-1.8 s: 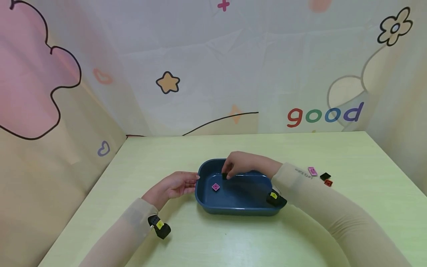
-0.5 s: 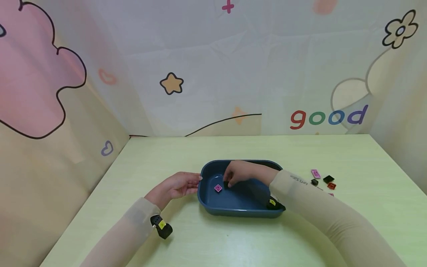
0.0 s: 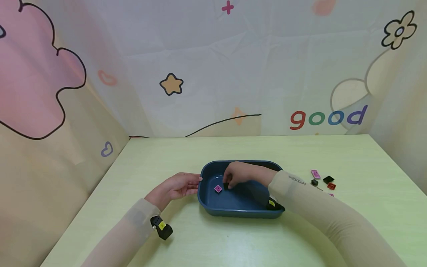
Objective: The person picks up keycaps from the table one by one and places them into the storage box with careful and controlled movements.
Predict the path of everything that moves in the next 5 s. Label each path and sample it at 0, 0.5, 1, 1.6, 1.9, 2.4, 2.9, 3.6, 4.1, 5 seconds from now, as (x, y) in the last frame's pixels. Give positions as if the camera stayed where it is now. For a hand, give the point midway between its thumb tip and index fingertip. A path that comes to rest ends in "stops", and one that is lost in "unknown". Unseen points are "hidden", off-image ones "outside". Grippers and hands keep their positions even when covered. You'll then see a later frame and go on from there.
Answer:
right hand: (227, 182) (227, 182) (228, 182) (230, 177) (232, 171) (241, 164) (262, 164) (290, 170) (308, 185) (317, 195)

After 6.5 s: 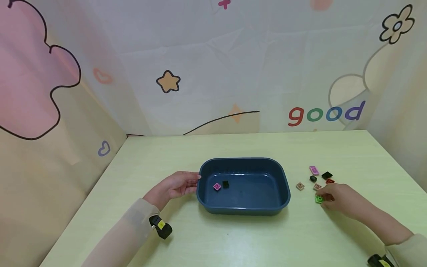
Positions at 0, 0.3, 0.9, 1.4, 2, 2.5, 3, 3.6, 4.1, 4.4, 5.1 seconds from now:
green square keycap: (319, 199) (320, 197) (326, 187) (325, 178) (317, 169) (303, 160) (291, 152) (272, 149) (260, 150) (252, 154) (241, 161)
right hand: (315, 195) (316, 193) (321, 184) (321, 177) (311, 167) (298, 161) (287, 153) (270, 151) (258, 151) (251, 155) (242, 160)

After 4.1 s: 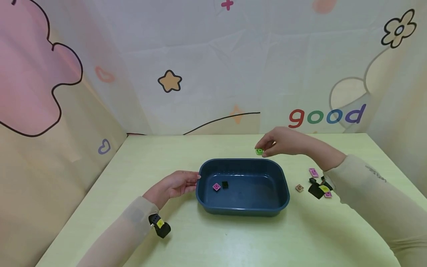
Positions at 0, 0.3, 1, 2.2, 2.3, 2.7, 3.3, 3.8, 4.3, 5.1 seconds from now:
green square keycap: (260, 151) (252, 155) (241, 162) (225, 177) (225, 178) (225, 181) (229, 186) (232, 189) stops
right hand: (258, 152) (251, 156) (242, 161) (226, 174) (226, 175) (226, 178) (230, 183) (233, 185) stops

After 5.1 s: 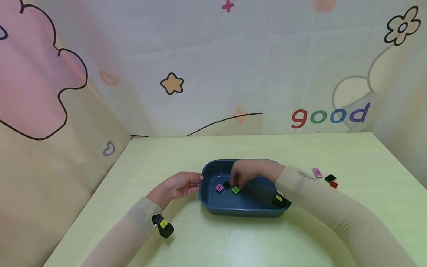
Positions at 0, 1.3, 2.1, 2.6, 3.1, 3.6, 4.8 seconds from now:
right hand: (236, 183) (262, 154) (306, 162) (320, 174) (329, 188) (328, 192) (324, 191)

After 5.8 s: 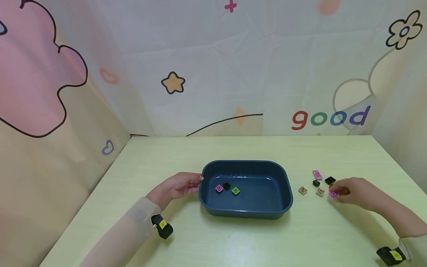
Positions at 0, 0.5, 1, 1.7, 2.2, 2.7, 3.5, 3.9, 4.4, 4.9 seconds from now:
pink square keycap: (334, 194) (328, 184) (321, 175) (298, 164) (280, 159) (269, 159) (251, 159) (242, 160) (232, 164) (223, 168)
right hand: (327, 192) (322, 183) (314, 175) (293, 164) (277, 160) (268, 160) (250, 160) (242, 161) (233, 164) (225, 167)

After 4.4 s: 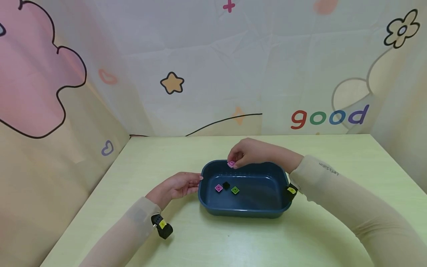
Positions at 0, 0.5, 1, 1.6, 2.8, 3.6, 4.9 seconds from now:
pink square keycap: (232, 164) (223, 168) (221, 171) (220, 174) (220, 180) stops
right hand: (232, 163) (224, 167) (222, 169) (221, 173) (221, 177) (224, 175) (235, 158)

